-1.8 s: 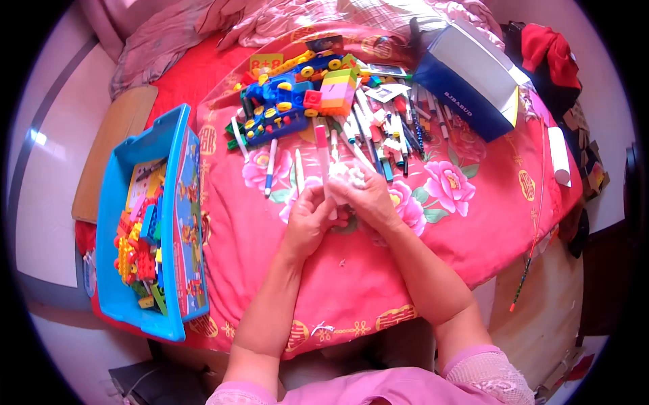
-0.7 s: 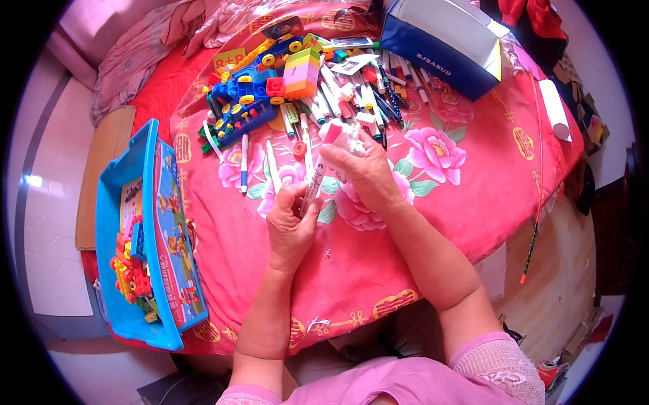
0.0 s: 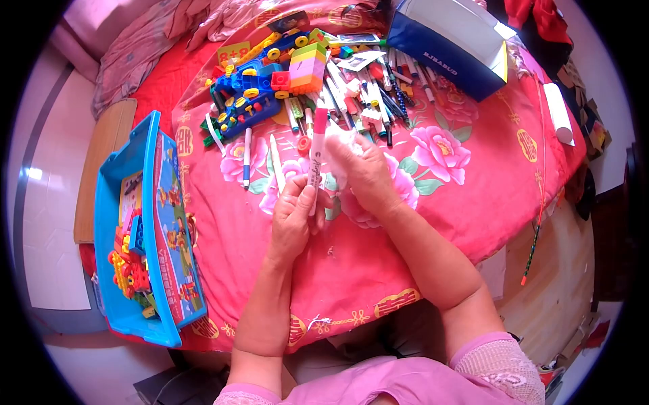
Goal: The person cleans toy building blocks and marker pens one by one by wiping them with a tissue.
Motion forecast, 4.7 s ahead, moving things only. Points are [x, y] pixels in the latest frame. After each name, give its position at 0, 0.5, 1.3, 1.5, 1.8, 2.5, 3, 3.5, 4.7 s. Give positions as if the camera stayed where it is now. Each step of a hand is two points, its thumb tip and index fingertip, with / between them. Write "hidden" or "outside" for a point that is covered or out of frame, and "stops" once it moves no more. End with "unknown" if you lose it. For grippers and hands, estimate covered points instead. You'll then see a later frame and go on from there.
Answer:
white marker with pink cap: [316, 160] [310, 160] [335, 176] [330, 174] [338, 174] [336, 164] [333, 168] [335, 172] [339, 182]
crumpled white tissue: [343, 150] [327, 165] [346, 163] [322, 172] [337, 155] [352, 150] [337, 157] [349, 155] [327, 174]
left hand: [308, 186]/[318, 182] [312, 189]/[304, 181] [318, 197]/[336, 196] [311, 197]/[333, 197] [319, 193]/[340, 196] [318, 198]/[327, 188] [312, 197]/[334, 194] [317, 194]/[339, 200] [324, 211]/[339, 219]
right hand: [332, 138]/[326, 137] [307, 171]/[312, 163] [336, 140]/[323, 142] [307, 180]/[307, 173] [323, 156]/[325, 151] [339, 139]/[336, 127] [327, 158]/[320, 142] [345, 133]/[336, 127] [320, 188]/[320, 170]

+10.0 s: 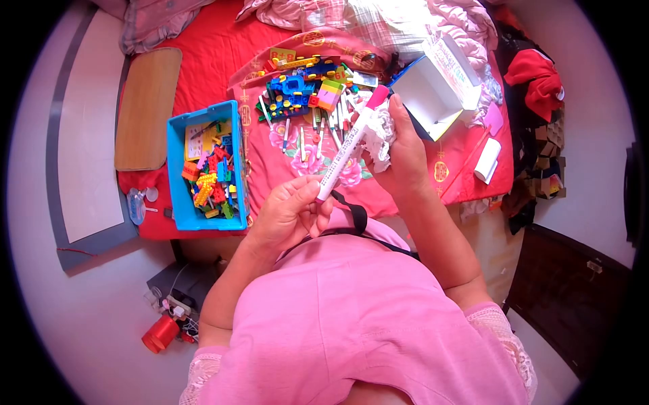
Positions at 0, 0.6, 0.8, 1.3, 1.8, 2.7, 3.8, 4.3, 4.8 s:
white marker with pink cap: [353, 143] [337, 132] [319, 157] [295, 152] [300, 150] [314, 161] [333, 156] [334, 156] [338, 148]
crumpled white tissue: [376, 137] [349, 159] [336, 173] [335, 174] [336, 167] [317, 179] [331, 158] [347, 141] [341, 154]
left hand: [310, 179]/[332, 182] [322, 171]/[320, 156] [331, 168]/[329, 154] [292, 144]/[300, 143] [295, 147]/[311, 149] [300, 161]/[317, 168] [317, 171]/[315, 158] [319, 177]/[320, 174] [311, 174]/[324, 177]
right hand: [399, 99]/[368, 104] [332, 165]/[332, 154] [326, 180]/[323, 170] [323, 186]/[325, 177] [326, 164]/[326, 158] [310, 180]/[311, 167] [323, 137]/[323, 137] [335, 122]/[336, 119] [326, 138]/[324, 134]

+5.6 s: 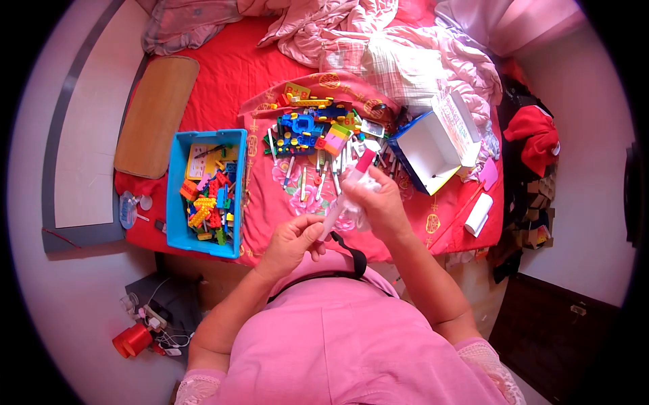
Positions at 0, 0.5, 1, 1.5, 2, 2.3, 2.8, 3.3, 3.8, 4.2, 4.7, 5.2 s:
white marker with pink cap: [346, 194] [337, 181] [316, 189] [283, 195] [204, 192] [215, 159] [217, 151] stops
crumpled white tissue: [358, 195] [340, 212] [316, 219] [311, 217] [348, 217] [355, 216] [370, 230] [365, 223] [339, 195] [344, 199] [367, 198] [359, 213]
white marker with blue cap: [289, 172] [289, 172] [289, 172] [289, 172] [289, 172] [289, 172] [289, 172] [293, 173] [338, 180] [347, 181] [346, 208] [352, 197]
left hand: [318, 224]/[327, 225] [311, 222]/[328, 233] [305, 208]/[305, 198] [256, 186]/[266, 188] [194, 183]/[196, 184] [210, 172]/[211, 170] [291, 178]/[284, 175] [294, 181]/[288, 175] [330, 203]/[332, 201] [325, 218]/[324, 210] [318, 232]/[334, 233] [324, 228]/[332, 227]
right hand: [348, 183]/[346, 174] [321, 209]/[320, 201] [307, 226]/[310, 212] [304, 224]/[309, 213] [337, 223]/[342, 219] [346, 217]/[349, 216] [364, 224]/[366, 225] [359, 217]/[361, 217] [335, 190]/[335, 189] [334, 192]/[338, 185] [363, 183]/[356, 170] [349, 200]/[347, 189]

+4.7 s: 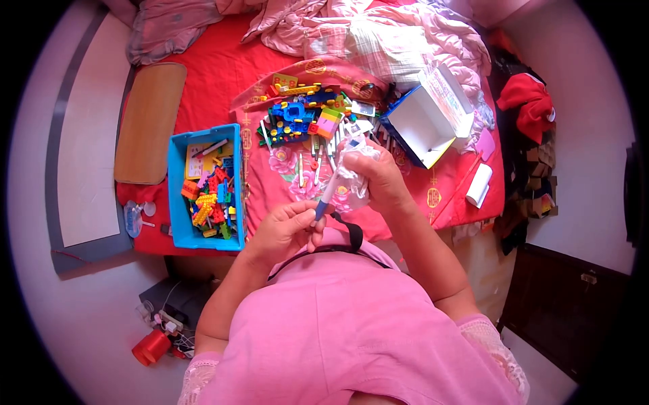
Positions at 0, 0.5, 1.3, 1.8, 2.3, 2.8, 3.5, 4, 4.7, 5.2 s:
crumpled white tissue: [354, 170] [348, 184] [346, 179] [347, 172] [350, 161] [357, 154] [334, 185] [363, 155] [350, 174] [362, 164]
white marker with blue cap: [336, 182] [340, 171] [339, 165] [310, 149] [321, 145] [339, 164] [316, 192] [317, 181] [330, 200] [329, 181]
left hand: [311, 208]/[327, 209] [316, 203]/[325, 203] [321, 199]/[323, 200] [299, 187]/[310, 184] [305, 182]/[310, 179] [317, 199]/[320, 193] [298, 185]/[320, 203] [309, 199]/[320, 201] [320, 214]/[336, 217] [315, 210]/[323, 203]
right hand: [348, 155]/[341, 144] [336, 172]/[334, 163] [337, 161]/[334, 154] [357, 148]/[337, 144] [340, 156]/[338, 148] [348, 144]/[348, 131] [329, 181]/[328, 169] [350, 157]/[346, 141] [338, 167]/[329, 160] [364, 147]/[349, 142]

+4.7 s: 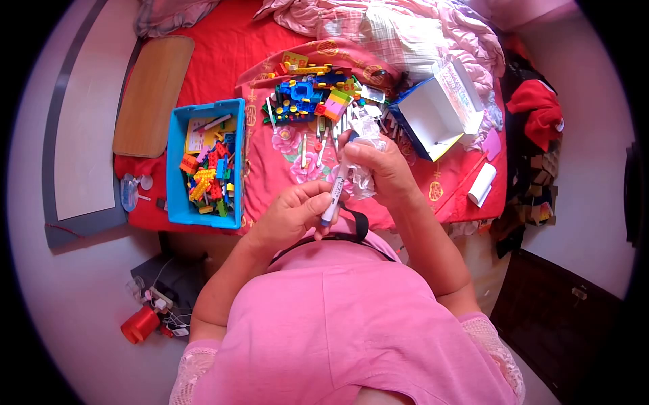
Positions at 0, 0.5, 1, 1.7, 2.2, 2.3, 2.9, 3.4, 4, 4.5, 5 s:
crumpled white tissue: [363, 154] [376, 145] [355, 168] [361, 163] [352, 168] [351, 171] [354, 189] [352, 188] [349, 183] [351, 182] [373, 188]
white marker with blue cap: [339, 180] [339, 160] [338, 163] [341, 164] [341, 161] [337, 166] [336, 185] [334, 185] [326, 188] [322, 177] [301, 155]
left hand: [327, 194]/[343, 199] [322, 190]/[330, 183] [326, 188]/[323, 182] [313, 181]/[327, 185] [315, 176]/[318, 160] [302, 166]/[302, 144] [315, 179]/[314, 164] [303, 166]/[305, 162] [284, 152]/[304, 148] [281, 143]/[289, 134] [248, 128]/[255, 120]
right hand: [351, 145]/[341, 138] [380, 127]/[364, 121] [341, 154]/[342, 147] [346, 156]/[344, 146] [326, 176]/[333, 166] [324, 182]/[334, 172] [334, 197]/[343, 184] [338, 197]/[348, 185] [331, 202]/[330, 196] [339, 177]/[325, 171] [355, 186]/[355, 184]

